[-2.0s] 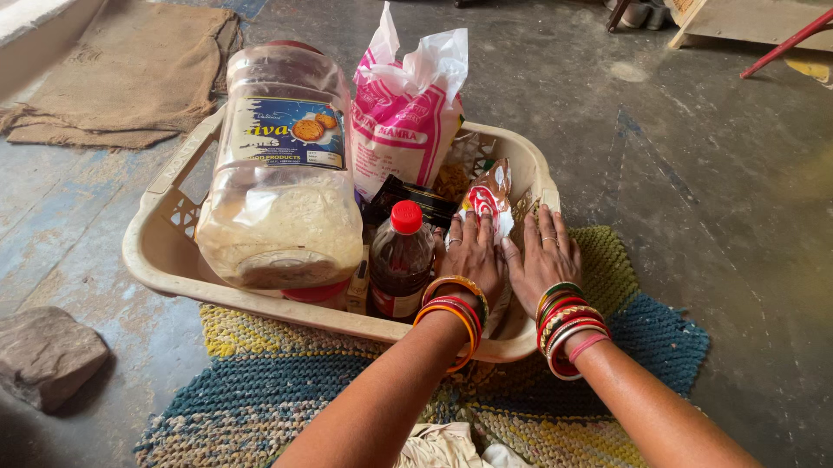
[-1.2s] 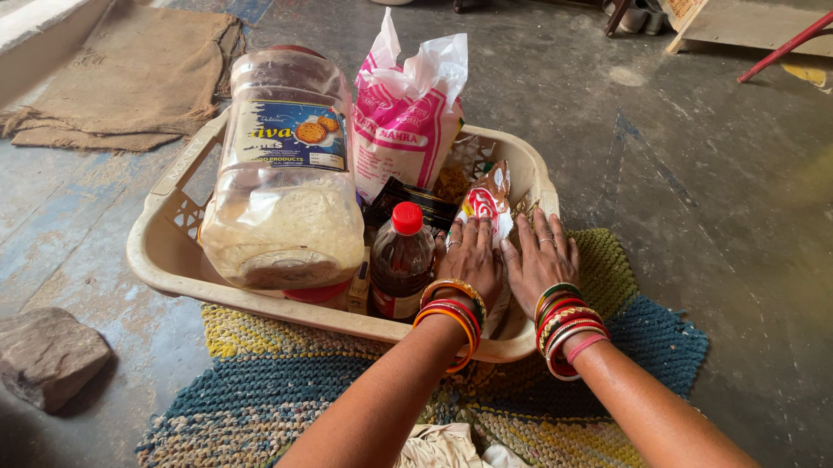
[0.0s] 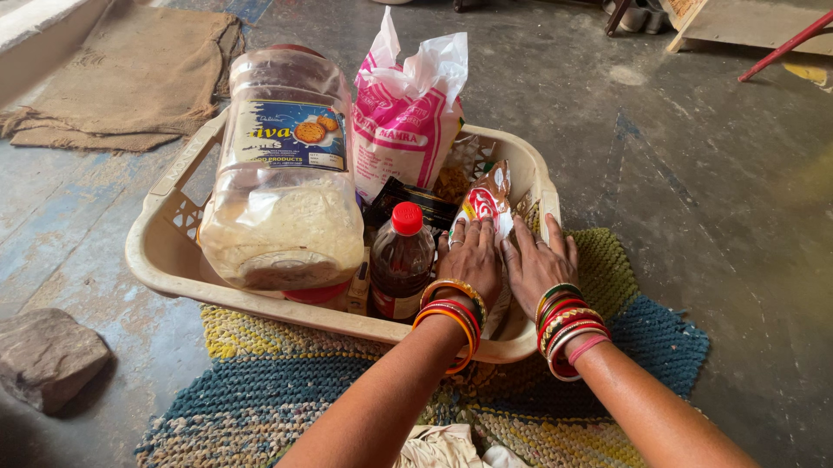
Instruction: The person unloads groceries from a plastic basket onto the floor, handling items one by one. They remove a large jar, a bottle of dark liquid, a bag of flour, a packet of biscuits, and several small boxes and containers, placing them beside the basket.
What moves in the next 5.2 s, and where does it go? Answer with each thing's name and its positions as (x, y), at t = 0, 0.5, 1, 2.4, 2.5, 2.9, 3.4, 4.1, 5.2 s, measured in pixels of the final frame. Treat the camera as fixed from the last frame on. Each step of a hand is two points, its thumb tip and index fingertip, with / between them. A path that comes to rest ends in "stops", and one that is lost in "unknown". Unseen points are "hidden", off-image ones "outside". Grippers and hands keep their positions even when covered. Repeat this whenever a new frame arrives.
red-capped bottle of dark oil: (401, 265) (401, 265) (401, 265) (450, 284) (451, 281) (447, 270) (436, 273) (445, 261) (732, 199)
left hand: (493, 250)/(482, 216) (500, 251)/(482, 217) (499, 263)/(488, 227) (427, 205)/(424, 206) (435, 205)/(424, 199) (440, 208)/(412, 197) (462, 219)/(429, 229) (520, 190)/(468, 196) outside/(738, 127)
right hand: (507, 244)/(519, 218) (510, 246)/(518, 219) (516, 263)/(518, 219) (431, 220)/(422, 197) (437, 217)/(423, 205) (441, 236)/(423, 220) (423, 278)/(421, 245) (445, 265)/(449, 234) (799, 179)/(763, 156)

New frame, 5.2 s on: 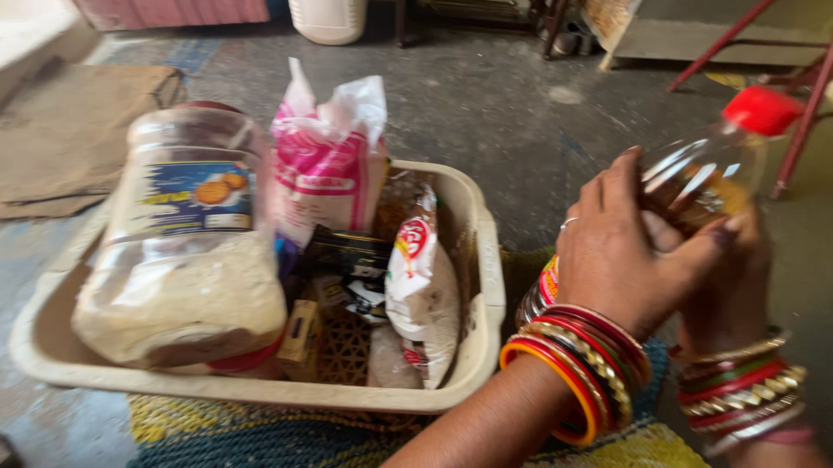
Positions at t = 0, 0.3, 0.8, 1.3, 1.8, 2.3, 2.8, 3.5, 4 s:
red-capped bottle of dark oil: (644, 214) (627, 252) (603, 264) (606, 255) (590, 275) stops
large clear jar with blue label: (186, 241) (186, 241) (186, 241) (186, 241) (186, 241) (186, 241) (199, 234) (228, 173) (517, 164)
left hand: (729, 237)/(622, 153) (653, 270)/(603, 204) (628, 278)/(584, 223) (636, 257)/(588, 213) (547, 230)/(516, 192) (351, 226)/(303, 176) (223, 214)/(108, 186) (271, 169)/(145, 153) (568, 199)/(439, 150)
right hand: (688, 197)/(657, 175) (640, 241)/(647, 221) (592, 270)/(634, 236) (614, 246)/(661, 207) (530, 215)/(551, 167) (331, 232)/(327, 217) (231, 237)/(265, 211) (291, 199)/(285, 185) (637, 141)/(592, 133)

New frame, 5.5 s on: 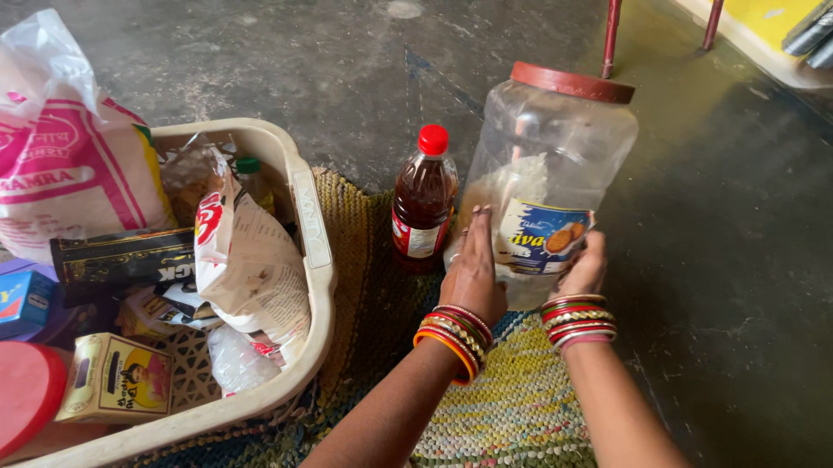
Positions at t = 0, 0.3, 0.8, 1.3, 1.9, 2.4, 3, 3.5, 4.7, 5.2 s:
large clear jar with blue label: (544, 189) (533, 200) (535, 205) (506, 215) (386, 255) stops
white and brown packet with red logo: (251, 266) (251, 266) (251, 266) (251, 266) (251, 266) (241, 254) (275, 268) (263, 258) (228, 179) (325, 167)
left hand: (494, 287)/(478, 208) (508, 317)/(460, 237) (487, 310)/(445, 240) (497, 269)/(437, 223) (398, 71)/(348, 50) (209, 212)/(163, 182) (251, 291)/(214, 234) (288, 290)/(226, 234) (340, 248)/(205, 212) (406, 260)/(307, 205)
right hand: (589, 231)/(567, 228) (569, 262)/(542, 246) (555, 267)/(527, 253) (645, 161)/(641, 154) (381, 24)/outside (193, 183)/(192, 181) (238, 273)/(238, 211) (252, 256)/(234, 234) (278, 145)/(288, 128) (379, 117)/(387, 96)

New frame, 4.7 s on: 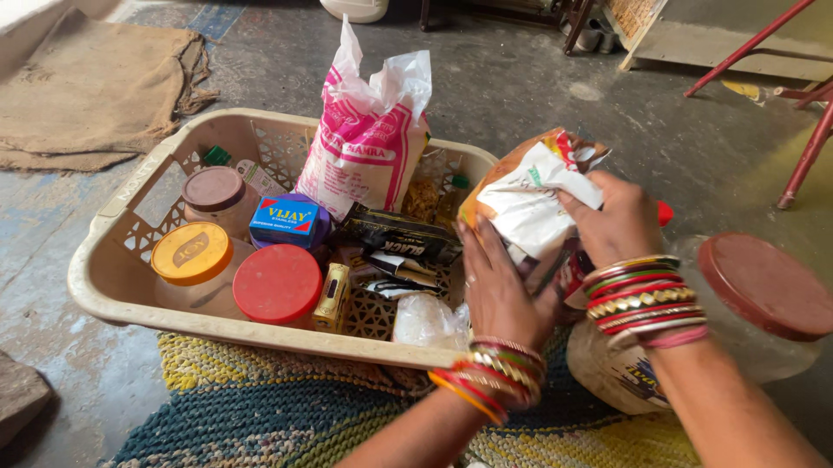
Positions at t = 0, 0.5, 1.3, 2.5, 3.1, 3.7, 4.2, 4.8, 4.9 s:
white and brown packet with red logo: (536, 208) (618, 228) (549, 267) (526, 303) stops
beige plastic basket: (297, 247) (297, 247) (297, 247) (292, 256) (271, 269) (266, 289) (242, 303) (226, 291) (218, 289)
left hand: (561, 288)/(477, 219) (610, 322)/(549, 244) (552, 338)/(542, 272) (442, 401)/(468, 307) (407, 404)/(385, 306) (462, 327)/(419, 264) (398, 400)/(424, 332) (335, 339)/(325, 294) (320, 338)/(322, 298)
right hand: (560, 194)/(567, 184) (660, 205)/(668, 191) (560, 273)/(559, 264) (520, 254)/(507, 229) (458, 278)/(464, 263) (438, 232)/(447, 217) (384, 261)/(392, 251) (356, 276)/(367, 223) (346, 284)/(354, 223)

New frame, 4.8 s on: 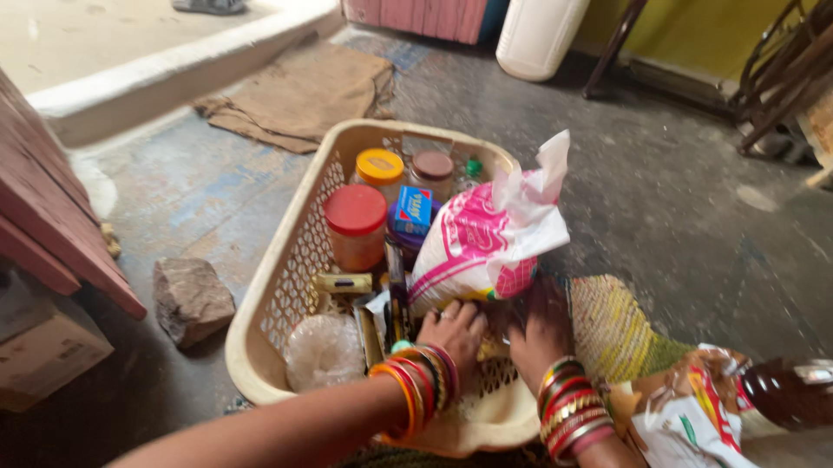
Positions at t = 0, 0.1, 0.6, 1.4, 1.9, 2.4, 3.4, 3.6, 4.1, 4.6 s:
pink and white plastic bag: (488, 241) (488, 241) (495, 230) (549, 188) (705, 242) (647, 319) (654, 327) stops
clear packet of yellow snacks: (492, 335) (492, 335) (492, 335) (492, 335) (492, 335) (492, 335) (492, 335) (465, 293) (465, 299) (483, 300)
left hand: (480, 363)/(482, 319) (466, 357)/(477, 321) (479, 301)/(440, 219) (540, 207)/(480, 183) (718, 250)/(655, 208) (664, 318)/(602, 291) (598, 241)/(575, 207) (522, 269)/(495, 253) (496, 327)/(477, 299) (478, 290)/(474, 284)
right hand: (510, 313)/(539, 268) (503, 316)/(532, 265) (475, 258)/(527, 235) (548, 225)/(586, 198) (718, 267)/(736, 260) (650, 355)/(702, 348) (585, 302)/(629, 257) (511, 336)/(533, 266) (513, 327)/(507, 281) (501, 305)/(490, 301)

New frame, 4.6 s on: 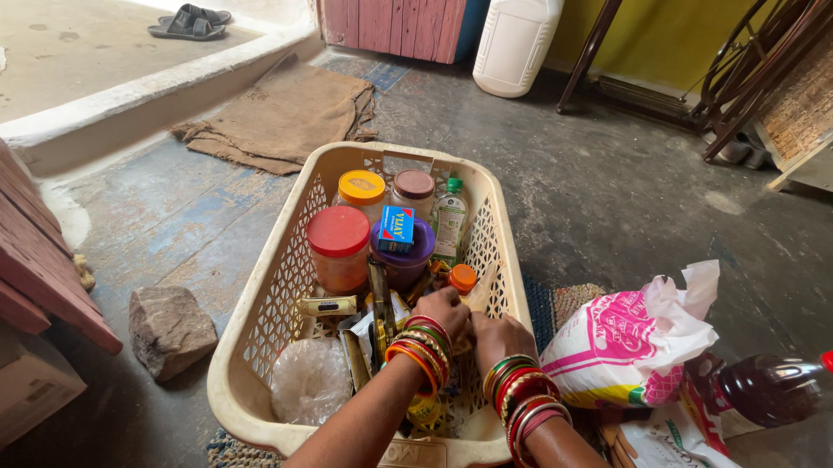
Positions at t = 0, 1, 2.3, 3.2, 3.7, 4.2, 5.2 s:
clear packet of yellow snacks: (469, 319) (484, 269) (581, 317) (563, 321) (553, 323) (553, 323) hidden
long black and gold packet: (381, 315) (381, 315) (381, 315) (381, 315) (399, 346) (408, 320) (523, 257)
left hand: (464, 306)/(459, 301) (482, 250)/(484, 258) (587, 297)/(584, 283) (552, 256)/(530, 241) (422, 288)/(385, 239) (395, 306)/(377, 288) (501, 224)/(486, 222)
right hand: (487, 322)/(476, 318) (507, 297)/(529, 266) (582, 336)/(569, 322) (549, 287)/(556, 260) (428, 284)/(450, 253) (403, 304)/(436, 289) (512, 256)/(511, 252)

